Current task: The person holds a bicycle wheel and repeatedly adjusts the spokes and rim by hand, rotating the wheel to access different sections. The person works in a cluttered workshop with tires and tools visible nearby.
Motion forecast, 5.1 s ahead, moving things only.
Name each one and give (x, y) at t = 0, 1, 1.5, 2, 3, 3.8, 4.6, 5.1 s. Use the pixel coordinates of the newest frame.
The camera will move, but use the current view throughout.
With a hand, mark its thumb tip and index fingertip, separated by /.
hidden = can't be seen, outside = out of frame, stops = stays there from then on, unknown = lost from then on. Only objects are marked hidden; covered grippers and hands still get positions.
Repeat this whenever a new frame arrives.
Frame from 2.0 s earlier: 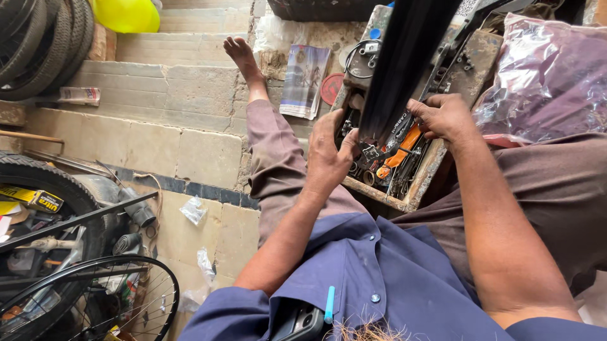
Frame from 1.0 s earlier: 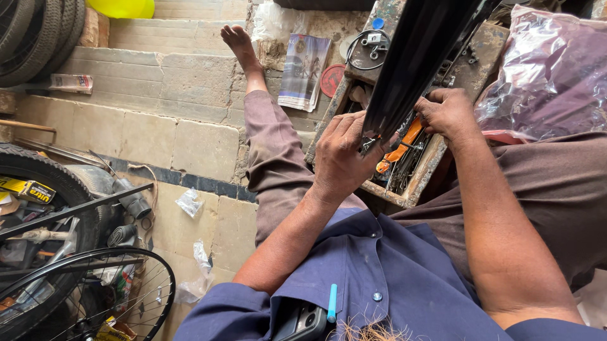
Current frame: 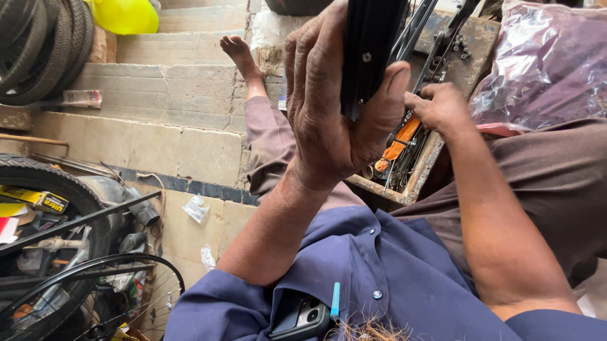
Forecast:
black spoked bicycle wheel: (379, 52) (377, 82) (373, 56) outside (376, 60) (382, 23) (375, 37) (364, 46)
right hand: (404, 96)/(418, 98) (381, 112)/(370, 102) (391, 94)/(395, 74) (384, 121)/(375, 113) (384, 93)/(396, 86) (398, 89)/(385, 90) (417, 75)/(411, 67) (398, 92)/(396, 89)

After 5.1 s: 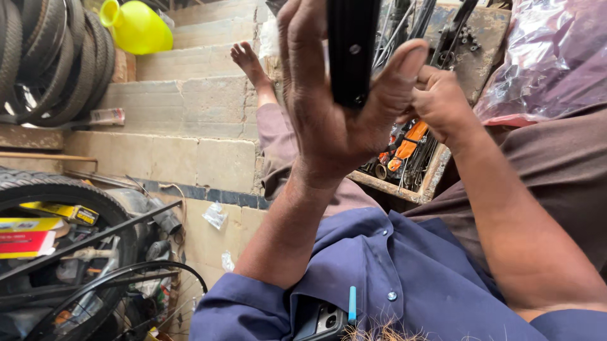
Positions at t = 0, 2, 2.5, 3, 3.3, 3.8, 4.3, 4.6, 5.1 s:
black spoked bicycle wheel: (365, 49) (350, 33) (357, 44) (356, 38) (356, 30) (359, 30) (382, 12) (359, 26) (373, 23)
round metal spoke wrench: hidden hidden hidden hidden (410, 89) hidden hidden hidden (433, 62)
left hand: (420, 54)/(344, 5) outside (396, 27)/(363, 11) unknown
right hand: (406, 90)/(403, 87) (378, 107)/(378, 97) (390, 98)/(389, 93) (390, 93)/(382, 82) (417, 69)/(406, 69) (389, 95)/(389, 96) (377, 105)/(368, 93) (382, 89)/(387, 75) (409, 67)/(410, 55)

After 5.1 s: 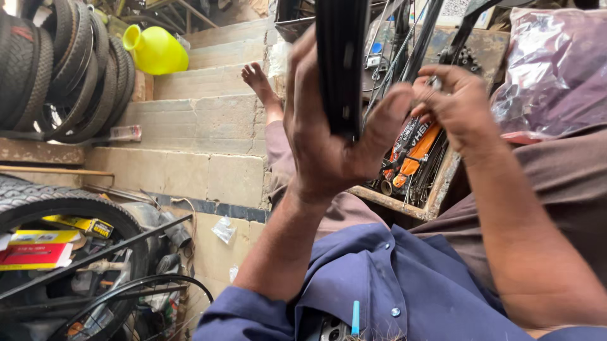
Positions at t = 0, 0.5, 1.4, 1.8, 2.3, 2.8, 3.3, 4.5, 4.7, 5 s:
black spoked bicycle wheel: (365, 62) (363, 64) (354, 67) (363, 71) (373, 76) (381, 73) (385, 44) (393, 73) (399, 77) (393, 79)
round metal spoke wrench: (434, 84) hidden hidden hidden hidden hidden hidden (461, 81) (454, 91) hidden
left hand: (413, 74)/(343, 17) (408, 60)/(336, 22) (407, 53)/(375, 26) unknown
right hand: (411, 89)/(412, 77) (406, 108)/(398, 99) (386, 117)/(394, 112) (397, 106)/(392, 96) (405, 98)/(393, 101) (386, 116)/(392, 123) (393, 126)/(388, 120) (461, 62)/(461, 60) (444, 76)/(446, 74) (419, 109)/(436, 111)

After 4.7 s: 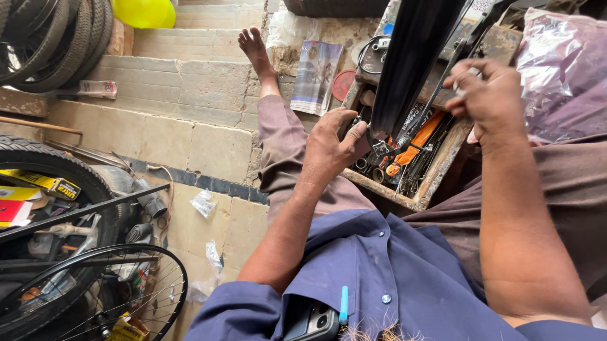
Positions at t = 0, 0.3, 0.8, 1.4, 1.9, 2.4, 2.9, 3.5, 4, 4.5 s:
black spoked bicycle wheel: (413, 62) (407, 63) (416, 65) (409, 62) (404, 62) (396, 74) (365, 69) (364, 67) (361, 61) (320, 44)
round metal spoke wrench: (462, 85) hidden hidden hidden hidden hidden hidden (401, 95) (380, 125) (383, 119)
left hand: (363, 124)/(354, 113) (372, 132)/(367, 112) (400, 143)/(390, 115) (408, 142)/(393, 118) (400, 134)/(385, 129) (336, 95)/(354, 75) (391, 65)/(404, 50) (402, 90)/(414, 75) (380, 123)/(392, 113) (392, 114)/(394, 107)
right hand: (456, 68)/(457, 66) (423, 100)/(437, 104) (417, 100)/(429, 111) (418, 97)/(431, 111) (415, 99)/(427, 113) (415, 102)/(429, 114) (415, 90)/(411, 80) (407, 100)/(410, 91) (433, 65)/(452, 35) (396, 66)/(426, 31)

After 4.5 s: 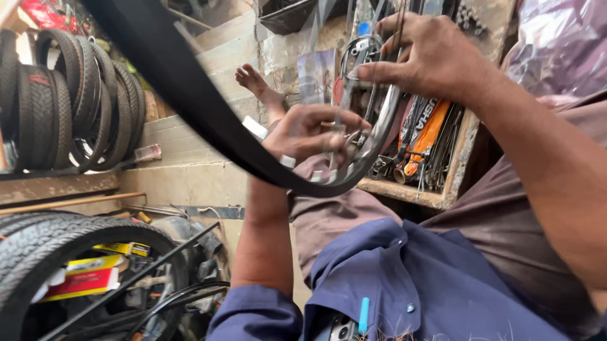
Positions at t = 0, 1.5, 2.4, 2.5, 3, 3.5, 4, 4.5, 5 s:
black spoked bicycle wheel: (285, 81) (283, 87) (281, 85) (280, 87) (279, 91) stops
round metal spoke wrench: (355, 144) hidden (368, 126) (352, 104) (372, 116) (372, 112) (372, 108) (372, 105) (378, 109)
left hand: (356, 141)/(366, 124) (394, 123)/(365, 114) (362, 122)/(360, 101) (353, 107)/(350, 89) (372, 126)/(371, 108) (389, 127)/(391, 109) (392, 129)/(378, 91) (367, 103)/(370, 88) (374, 105)/(379, 91)
right hand: (363, 78)/(389, 26) (396, 12)/(407, 31) (372, 41)/(413, 3) (370, 43)/(407, 12) (376, 44)/(395, 47) (363, 59)/(381, 49) (371, 52)/(397, 30) (369, 61)/(394, 37) (367, 63)/(391, 42)

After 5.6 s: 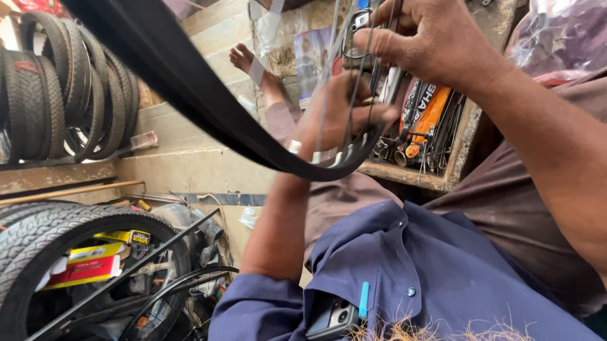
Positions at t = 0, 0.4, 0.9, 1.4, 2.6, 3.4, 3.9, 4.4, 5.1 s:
black spoked bicycle wheel: (275, 76) (269, 78) (276, 71) (277, 74) (277, 81) (286, 79) (284, 79) (284, 80) (287, 70)
round metal spoke wrench: (367, 110) (354, 131) (365, 79) (373, 103) (335, 138) (370, 105) (355, 121) (367, 107) hidden
left hand: (393, 117)/(370, 105) (342, 124)/(378, 101) (365, 81)/(371, 64) (368, 107)/(374, 87) (318, 129)/(379, 81) (358, 100)/(364, 81) (350, 110)/(357, 94) (358, 108)/(373, 94) (360, 86)/(372, 101)
right hand: (359, 41)/(376, 35) (370, 34)/(371, 47) (376, 32)/(383, 21) (383, 19)/(405, 15) (370, 34)/(380, 42) (391, 11)/(391, 9) (390, 14)/(393, 13) (392, 7)/(398, 11) (388, 8)/(406, 9)

